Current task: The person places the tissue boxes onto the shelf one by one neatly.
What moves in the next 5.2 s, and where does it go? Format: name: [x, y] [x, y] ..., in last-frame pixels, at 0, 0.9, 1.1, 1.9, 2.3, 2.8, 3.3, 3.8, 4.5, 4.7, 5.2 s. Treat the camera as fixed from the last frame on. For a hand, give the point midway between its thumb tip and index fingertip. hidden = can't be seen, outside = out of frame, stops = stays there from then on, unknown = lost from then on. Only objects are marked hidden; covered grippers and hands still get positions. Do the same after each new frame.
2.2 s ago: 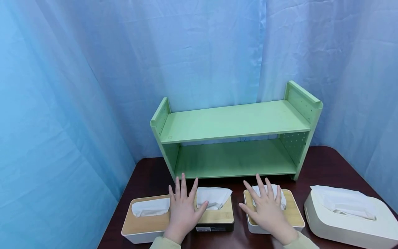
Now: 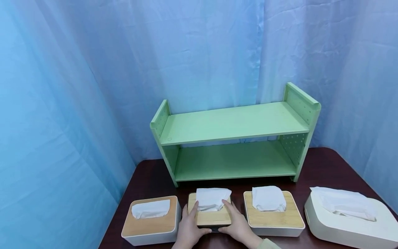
black tissue box with wooden lid: [210, 210] [208, 201] [210, 197] [211, 182] [211, 180] [212, 178] [211, 175] [209, 171] stops
left hand: [207, 214] [206, 205] [207, 201] [209, 184] [209, 183] [209, 181] [208, 177] [206, 173] [208, 180] [211, 185] [213, 189]
right hand: [223, 214] [224, 204] [225, 200] [226, 183] [226, 182] [226, 180] [225, 176] [225, 172] [227, 178] [226, 184] [225, 189]

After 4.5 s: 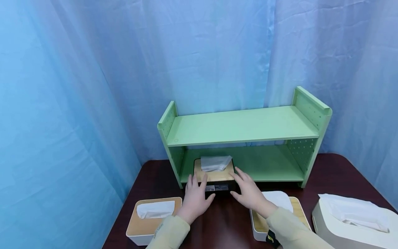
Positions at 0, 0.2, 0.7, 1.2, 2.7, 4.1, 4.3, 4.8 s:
black tissue box with wooden lid: [214, 173] [214, 173] [214, 173] [213, 170] [208, 159] stops
left hand: [213, 183] [216, 188] [218, 191] [217, 187] [210, 172] unknown
right hand: [233, 181] [232, 187] [231, 192] [229, 187] [221, 172] [231, 172] [235, 175] [244, 184]

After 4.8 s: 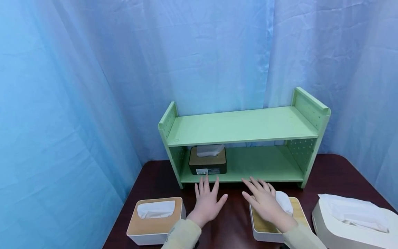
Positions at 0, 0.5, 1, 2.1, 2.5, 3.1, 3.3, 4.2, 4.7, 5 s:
white tissue box with yellow bamboo lid: [279, 218] [279, 218] [279, 218] [277, 218] [277, 218] [277, 218] [275, 218] [266, 203] [257, 189] [256, 186]
left hand: [226, 185] [233, 197] [240, 203] [264, 220] [264, 220] [263, 220] [262, 220] [252, 207] [245, 193] [245, 191]
right hand: [244, 184] [257, 198] [273, 201] [289, 219] [290, 220] [289, 221] [287, 220] [276, 207] [268, 193] [267, 191]

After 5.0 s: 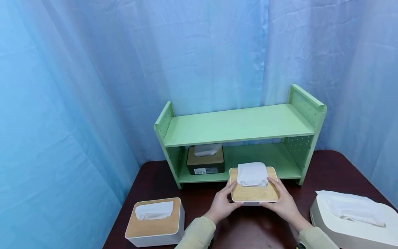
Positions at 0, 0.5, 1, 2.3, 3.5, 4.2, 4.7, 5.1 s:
white tissue box with yellow bamboo lid: [254, 185] [255, 181] [255, 176] [255, 172] [255, 169] [254, 161] [254, 158] [254, 157]
left hand: [243, 190] [244, 186] [243, 178] [239, 182] [250, 194] unknown
right hand: [265, 189] [266, 184] [267, 176] [273, 183] [268, 194] [267, 183] [266, 177] [266, 174]

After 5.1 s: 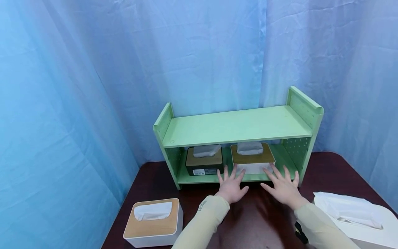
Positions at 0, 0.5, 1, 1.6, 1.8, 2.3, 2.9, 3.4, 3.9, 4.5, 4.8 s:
white tissue box with orange wooden lid: [153, 222] [153, 222] [153, 222] [153, 222] [153, 222] [153, 222] [153, 222] [153, 222] [154, 221] [169, 221] [179, 220]
right hand: [264, 175] [266, 176] [265, 181] [261, 198] [259, 201] [255, 202] [244, 200] [222, 199] [208, 205] [204, 214] [206, 217]

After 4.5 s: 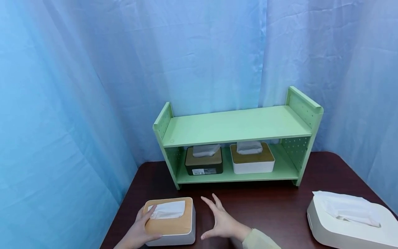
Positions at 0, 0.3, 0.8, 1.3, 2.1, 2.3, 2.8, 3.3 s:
white tissue box with orange wooden lid: [169, 221] [179, 220] [197, 217] [206, 215] [217, 215] [217, 215] [218, 215] [219, 211]
left hand: [164, 216] [175, 216] [192, 213] [202, 211] [208, 214] unknown
right hand: [204, 213] [206, 217] [212, 217] [220, 216] [231, 216] [232, 216] [232, 216] [233, 212]

